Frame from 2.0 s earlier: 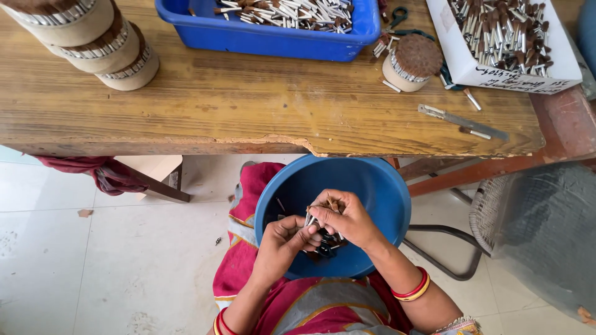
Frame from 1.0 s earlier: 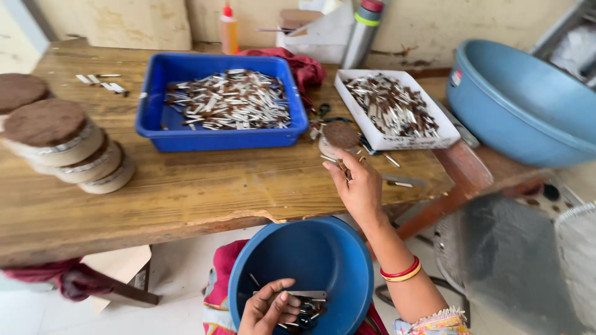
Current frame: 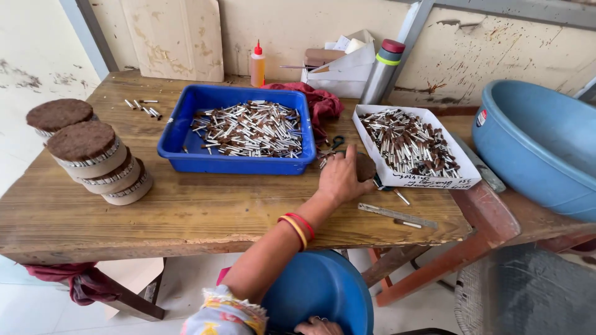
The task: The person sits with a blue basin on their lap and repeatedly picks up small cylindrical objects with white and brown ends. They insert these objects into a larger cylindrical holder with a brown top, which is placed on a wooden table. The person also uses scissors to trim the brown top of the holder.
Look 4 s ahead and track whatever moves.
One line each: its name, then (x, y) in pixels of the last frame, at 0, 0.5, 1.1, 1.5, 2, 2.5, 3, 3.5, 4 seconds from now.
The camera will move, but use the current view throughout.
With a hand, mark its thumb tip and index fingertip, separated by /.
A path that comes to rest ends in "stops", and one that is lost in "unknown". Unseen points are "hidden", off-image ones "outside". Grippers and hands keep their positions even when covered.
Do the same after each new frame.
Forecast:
cardboard ring holder packed with brown brush tips: (361, 168) (259, 189) (255, 206) (254, 210) (262, 211) stops
scissors with teal handles: outside outside outside outside (277, 212) (294, 200) (299, 199) stops
left hand: (371, 186)/(348, 151) (273, 211)/(254, 165) (265, 220)/(249, 184) (260, 225)/(243, 183) (269, 229)/(232, 171) (264, 230)/(236, 171) (282, 231)/(253, 176) (269, 230)/(255, 178) (278, 230)/(251, 180)
right hand: outside/(295, 329) outside/(295, 331) outside/(293, 333) outside/(298, 328) (294, 223)/(286, 198) (307, 225)/(295, 209) (313, 211)/(304, 197) stops

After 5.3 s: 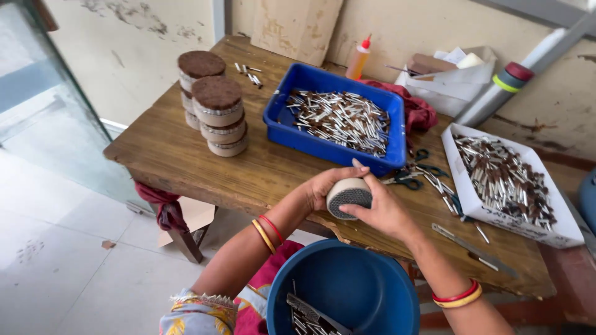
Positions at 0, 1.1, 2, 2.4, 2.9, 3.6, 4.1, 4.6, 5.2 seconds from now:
cardboard ring holder packed with brown brush tips: (349, 198) (335, 182) (351, 183) stops
handful of white and brown brush tips: hidden (334, 168) (343, 321) (344, 318) (334, 305) (331, 306) (332, 301) stops
left hand: (363, 168)/(369, 186) (350, 183)/(336, 147) (350, 319)/(352, 299) (356, 321)/(349, 284) (351, 318)/(339, 269) (349, 319)/(346, 281) (347, 311)/(345, 276) (348, 312)/(346, 279) (347, 310)/(344, 274)
right hand: (341, 209)/(357, 160) (344, 211)/(369, 170) outside/(340, 283) outside/(333, 295) (383, 299)/(359, 298) (385, 280)/(378, 288) (374, 286)/(370, 296) (351, 295)/(347, 288) (365, 290)/(359, 293)

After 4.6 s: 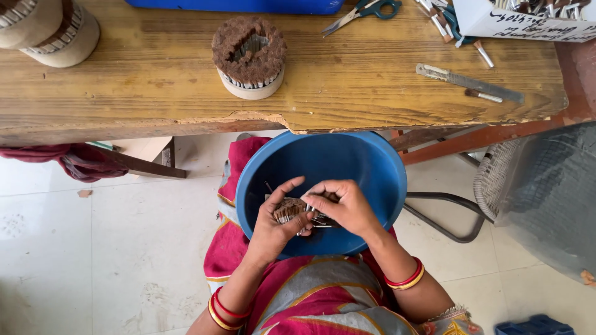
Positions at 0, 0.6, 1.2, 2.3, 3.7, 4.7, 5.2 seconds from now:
handful of white and brown brush tips: (292, 211) (293, 210) (292, 211) (289, 212) (288, 209) (281, 206) (269, 206)
left hand: (310, 217)/(304, 181) (308, 216)/(301, 176) (309, 218)/(303, 179) (307, 212)/(303, 179) (304, 212)/(295, 172) (306, 209)/(299, 175) (292, 205)/(285, 178)
right hand: (313, 196)/(308, 188) (328, 185)/(324, 190) (322, 186)/(314, 190) (315, 199)/(312, 201) (324, 185)/(325, 190) (310, 195)/(307, 196) (317, 166)/(317, 171)

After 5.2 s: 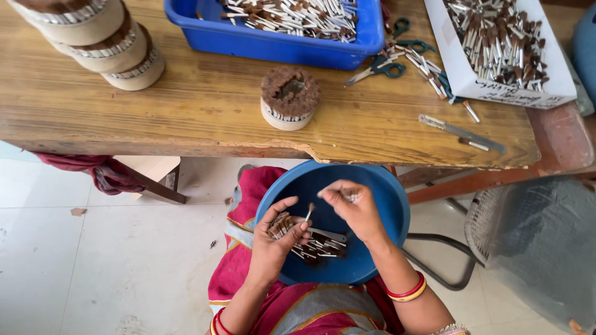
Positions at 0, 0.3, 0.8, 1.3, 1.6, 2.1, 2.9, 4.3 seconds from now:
handful of white and brown brush tips: (282, 225) (276, 224) (276, 233) (292, 237) (291, 230) (296, 231) (286, 230) (294, 233)
left hand: (304, 225)/(298, 200) (298, 223)/(290, 205) (291, 222)/(288, 215) (312, 243)/(299, 201) (313, 249)/(298, 202) (316, 238)/(302, 198) stops
right hand: (325, 190)/(325, 195) (311, 191)/(310, 193) (242, 199)/(228, 185) (327, 257)/(296, 241) (343, 259)/(311, 275) (321, 219)/(318, 220) (327, 209)/(322, 209) (311, 227)/(309, 230)

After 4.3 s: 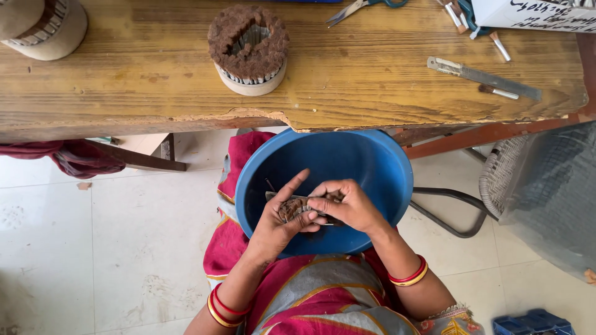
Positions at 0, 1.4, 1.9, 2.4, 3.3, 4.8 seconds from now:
handful of white and brown brush tips: (293, 209) (280, 200) (292, 200) (294, 202) (287, 206) (291, 199)
left hand: (313, 214)/(306, 173) (288, 197)/(288, 175) (308, 204)/(298, 164) (311, 206)/(302, 163) (291, 184)/(289, 173) (310, 208)/(300, 161)
right hand: (313, 202)/(311, 204) outside (313, 192)/(312, 190) (318, 187)/(315, 189) (332, 157)/(327, 167) (307, 183)/(304, 186)

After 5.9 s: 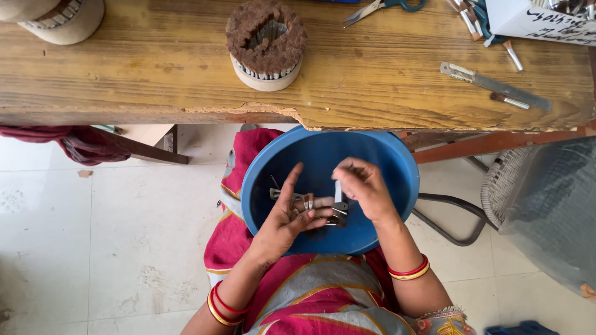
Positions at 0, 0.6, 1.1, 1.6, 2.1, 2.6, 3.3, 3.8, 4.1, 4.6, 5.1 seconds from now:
cardboard ring holder packed with brown brush tips: (265, 46) (265, 46) (265, 46) (265, 46) (271, 59) (285, 37) stops
handful of white and brown brush tips: (304, 205) (319, 201) (313, 203) hidden hidden hidden hidden hidden hidden hidden hidden
handful of white and brown brush tips: hidden hidden hidden hidden (261, 67) (294, 173) (301, 203) (304, 199) (304, 203) (308, 207) (316, 221)
left hand: (313, 211)/(299, 167) (313, 208)/(301, 166) (319, 216)/(300, 165) (287, 200)/(282, 164) (264, 74)/(233, 32) (330, 189)/(295, 78) (329, 217)/(303, 165) (330, 208)/(301, 157) (322, 216)/(297, 164) (328, 201)/(321, 175) (327, 216)/(325, 177)
right hand: (340, 172)/(336, 179) (314, 200)/(314, 199) (303, 208)/(304, 208) (265, 28)/(278, 8) (271, 71)/(291, 56) (295, 176)/(311, 165) (341, 232)/(314, 209) (360, 255)/(324, 263) (328, 209)/(312, 189) (330, 181)/(334, 182) (308, 236)/(298, 200)

